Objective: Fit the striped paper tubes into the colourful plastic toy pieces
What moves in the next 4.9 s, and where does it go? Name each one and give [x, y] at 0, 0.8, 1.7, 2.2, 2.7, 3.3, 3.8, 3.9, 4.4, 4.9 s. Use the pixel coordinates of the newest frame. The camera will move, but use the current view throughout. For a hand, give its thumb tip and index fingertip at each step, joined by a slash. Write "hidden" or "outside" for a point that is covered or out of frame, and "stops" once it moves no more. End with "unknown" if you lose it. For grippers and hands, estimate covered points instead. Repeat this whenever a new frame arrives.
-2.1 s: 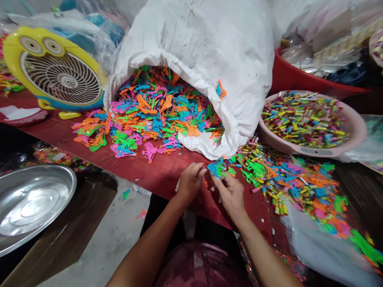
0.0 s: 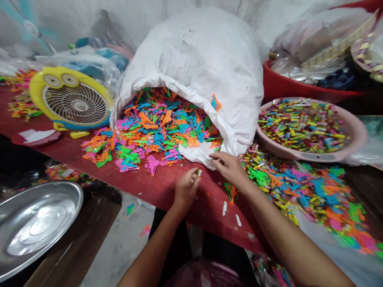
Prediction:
orange plastic toy piece: hidden [206, 165] [221, 178] [273, 176] hidden hidden hidden hidden hidden hidden
yellow striped paper tube: [199, 173] [195, 174] [209, 180] [252, 181] hidden hidden hidden hidden hidden hidden
orange and green plastic toy piece: hidden hidden hidden hidden hidden hidden hidden hidden [205, 146] [204, 175]
blue striped paper tube: hidden hidden hidden hidden hidden hidden [190, 171] [189, 169] [185, 169] [196, 177]
left hand: [199, 178]/[199, 172] [198, 177]/[198, 172] [209, 184]/[213, 181] [219, 186]/[218, 178] [236, 173]/[237, 173] [215, 176]/[216, 175] [192, 173]/[189, 170] [193, 173]/[189, 168] [190, 169]/[187, 169] [203, 178]/[199, 179]
right hand: [213, 159]/[208, 157] [205, 172]/[208, 168] [220, 183]/[221, 191] [266, 181]/[265, 181] [296, 186]/[294, 177] [241, 198]/[231, 190] [207, 152]/[205, 149] [196, 147]/[196, 142] [207, 148]/[204, 153] [207, 183]/[205, 176]

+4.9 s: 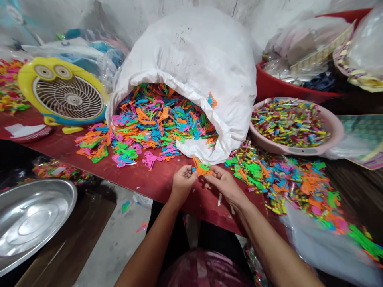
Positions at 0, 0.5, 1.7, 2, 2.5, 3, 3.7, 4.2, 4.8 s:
orange and green plastic toy piece: [202, 168] [214, 166] [211, 169] [291, 162] hidden hidden hidden hidden hidden
blue striped paper tube: [194, 170] [202, 173] [203, 175] hidden hidden hidden hidden hidden hidden
green and pink plastic toy piece: hidden hidden hidden hidden hidden hidden [211, 175] [213, 174] [259, 185]
left hand: [201, 171]/[197, 172] [204, 175]/[205, 171] [206, 178]/[209, 179] [204, 176]/[205, 169] [213, 164]/[217, 156] [209, 168]/[212, 164] [179, 165]/[178, 166] [172, 158]/[169, 151] [241, 165]/[245, 166]
right hand: [204, 175]/[202, 170] [214, 172]/[212, 171] [210, 176]/[206, 178] [283, 167]/[283, 169] [230, 165]/[227, 159] [235, 167]/[232, 168] [210, 178]/[209, 181] [213, 175]/[212, 180] [259, 186]/[256, 189]

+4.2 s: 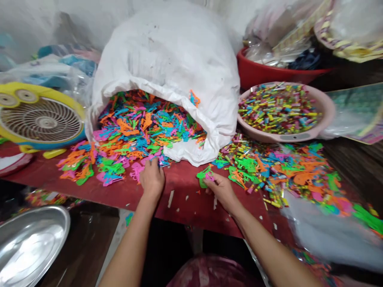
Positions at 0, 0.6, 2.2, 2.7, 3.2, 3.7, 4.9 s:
green and pink plastic toy piece: [205, 177] [254, 182] [236, 176] [230, 178] [234, 178] [327, 176] hidden
blue and green plastic toy piece: [220, 163] [220, 163] [220, 163] [220, 163] [220, 163] hidden [225, 186]
left hand: [162, 167]/[158, 159] [234, 162]/[239, 162] [224, 179]/[226, 175] [222, 179]/[226, 179] [227, 184]/[229, 186] [219, 157]/[221, 160] [204, 179]/[201, 168]
right hand: [204, 179]/[205, 183] [254, 183]/[251, 186] [235, 180]/[233, 182] [230, 183]/[230, 189] [233, 181]/[235, 190] [325, 172]/[337, 175] [235, 170]/[227, 165]

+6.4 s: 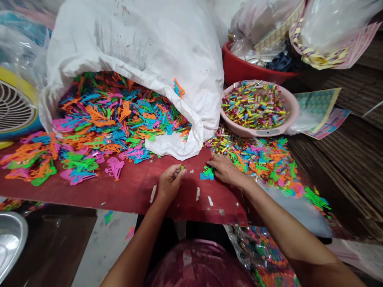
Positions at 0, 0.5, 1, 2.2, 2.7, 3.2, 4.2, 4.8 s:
blue and green plastic toy piece: [207, 173] [198, 165] [203, 175] [204, 168] [208, 167] hidden hidden hidden
yellow striped paper tube: [182, 168] [184, 166] [191, 170] [194, 171] hidden hidden hidden hidden
left hand: [186, 170]/[186, 169] [187, 169]/[188, 169] [196, 173]/[195, 177] [197, 174]/[199, 179] [201, 177]/[203, 173] [206, 146]/[208, 144] [175, 151]/[176, 151] unknown
right hand: [216, 169]/[207, 164] [207, 172]/[206, 167] [211, 173]/[203, 157] [205, 174]/[204, 178] [211, 172]/[210, 175] unknown

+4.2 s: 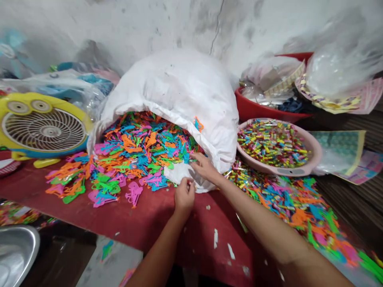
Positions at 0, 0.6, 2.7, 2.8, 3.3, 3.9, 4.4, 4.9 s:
blue and orange plastic toy piece: hidden hidden [214, 189] [211, 197] [214, 220] [233, 210] [233, 222] [229, 221]
pink striped paper tube: [190, 183] hidden hidden hidden [203, 217] [211, 217] [216, 220] [216, 220]

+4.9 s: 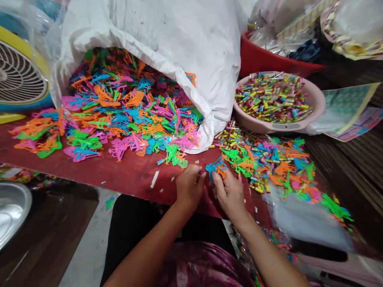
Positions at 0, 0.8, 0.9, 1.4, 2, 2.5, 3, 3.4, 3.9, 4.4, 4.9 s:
green and orange plastic toy piece: hidden hidden hidden [176, 159] [184, 156] [202, 160] [214, 156] [211, 160] [211, 161] [211, 159] hidden
yellow striped paper tube: hidden hidden hidden hidden [183, 166] [190, 161] [195, 160] [198, 163] [199, 164] hidden hidden
blue striped paper tube: [161, 161] [161, 161] [161, 161] [161, 161] [161, 161] [161, 161] [161, 161] [161, 161] [161, 161] [161, 161] [174, 158]
left hand: [204, 173]/[204, 176] [209, 148]/[212, 149] [208, 147]/[210, 148] [207, 157]/[209, 157] [186, 166]/[187, 164] [196, 160]/[191, 160] [201, 161]/[198, 159] [202, 165]/[199, 164] [201, 165]/[199, 164] [202, 168]/[204, 167] [176, 162]/[174, 162]

